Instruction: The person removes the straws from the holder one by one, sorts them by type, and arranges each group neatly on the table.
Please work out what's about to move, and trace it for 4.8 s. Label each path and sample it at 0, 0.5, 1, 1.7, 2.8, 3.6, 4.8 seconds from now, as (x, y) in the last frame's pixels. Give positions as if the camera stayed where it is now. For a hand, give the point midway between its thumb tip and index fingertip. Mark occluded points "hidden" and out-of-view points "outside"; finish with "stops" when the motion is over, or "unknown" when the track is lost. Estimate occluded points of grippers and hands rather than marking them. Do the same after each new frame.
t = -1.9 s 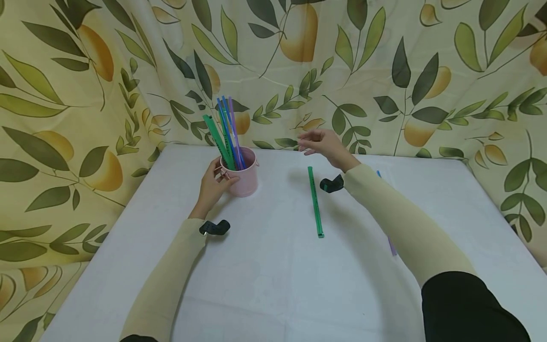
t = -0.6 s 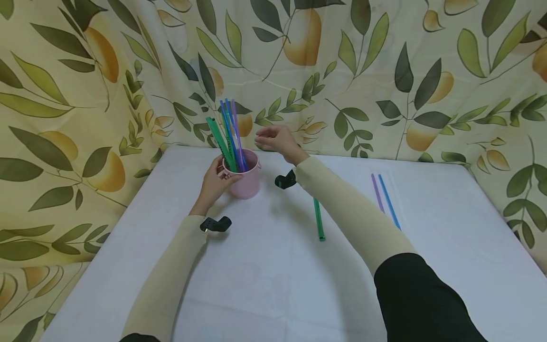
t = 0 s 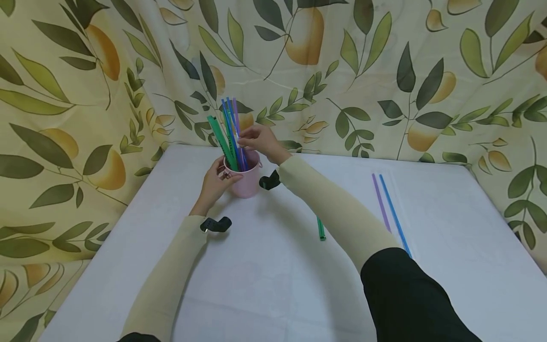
wide green wrapped straw: (225, 144) (225, 144) (223, 145) (220, 146) (224, 138) (233, 113) (292, 132)
right hand: (249, 139) (238, 145) (235, 150) (233, 152) (235, 143) (242, 111) (299, 127)

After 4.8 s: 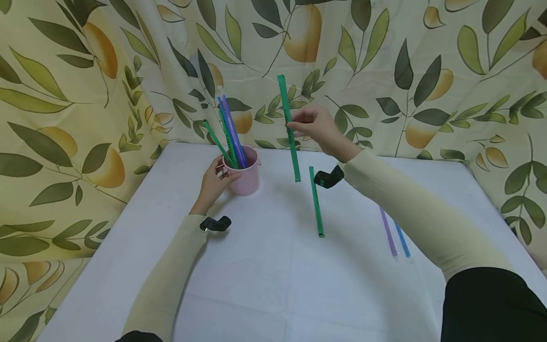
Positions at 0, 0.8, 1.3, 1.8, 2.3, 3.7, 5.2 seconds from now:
wide green wrapped straw: (290, 130) (329, 176) (333, 190) (333, 192) (330, 196) (326, 199) (327, 201)
right hand: (297, 125) (335, 166) (340, 177) (340, 181) (338, 184) stops

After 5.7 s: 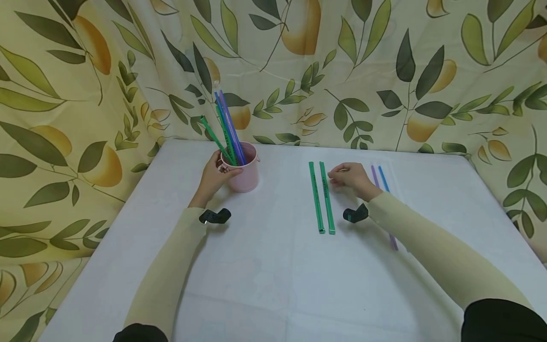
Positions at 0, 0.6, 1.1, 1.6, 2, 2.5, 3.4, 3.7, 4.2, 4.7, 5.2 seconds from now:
right hand: (340, 174) (328, 157) (322, 152) (318, 145) (311, 137) (288, 130) (264, 124) (257, 124) (246, 129) stops

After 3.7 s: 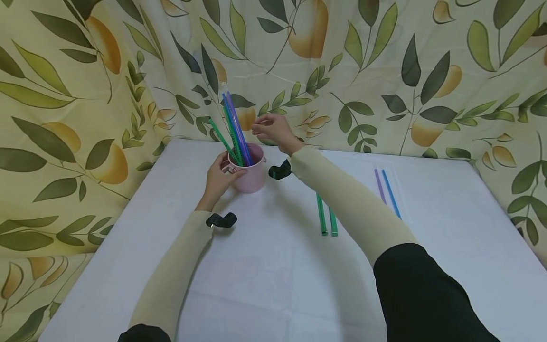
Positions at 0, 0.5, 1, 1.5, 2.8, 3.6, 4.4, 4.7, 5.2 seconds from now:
thin blue wrapped straw: (237, 131) (237, 131) (239, 132) (243, 127) (259, 91) (304, 136) (366, 172) (390, 181) (412, 193)
right hand: (263, 125) (252, 130) (251, 134) (254, 132) (266, 91) (310, 132) (371, 163) (393, 170) (417, 183)

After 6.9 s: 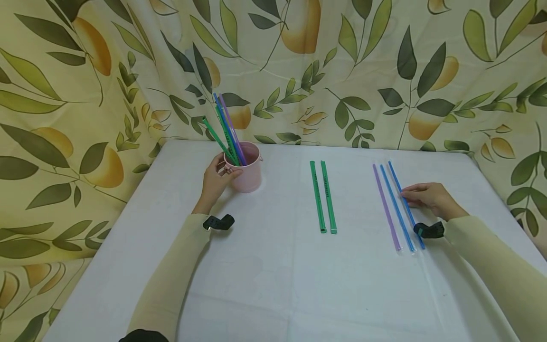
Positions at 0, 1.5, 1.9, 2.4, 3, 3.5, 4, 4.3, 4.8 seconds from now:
right hand: (410, 194) (414, 194) (414, 185) (408, 164) (378, 154) (345, 144) (321, 135) (312, 128) (282, 125)

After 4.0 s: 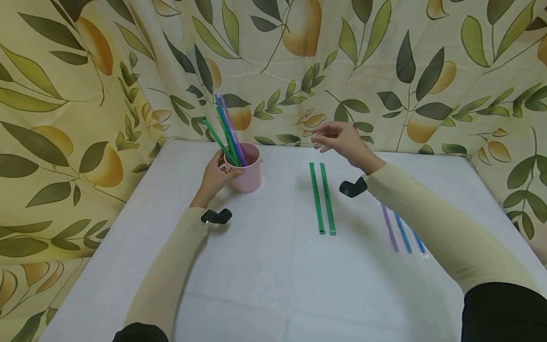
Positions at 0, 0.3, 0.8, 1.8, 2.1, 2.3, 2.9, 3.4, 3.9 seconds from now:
right hand: (321, 136) (312, 130) (282, 126) (236, 137) (233, 140) (233, 143) (233, 150) (232, 153) (232, 145)

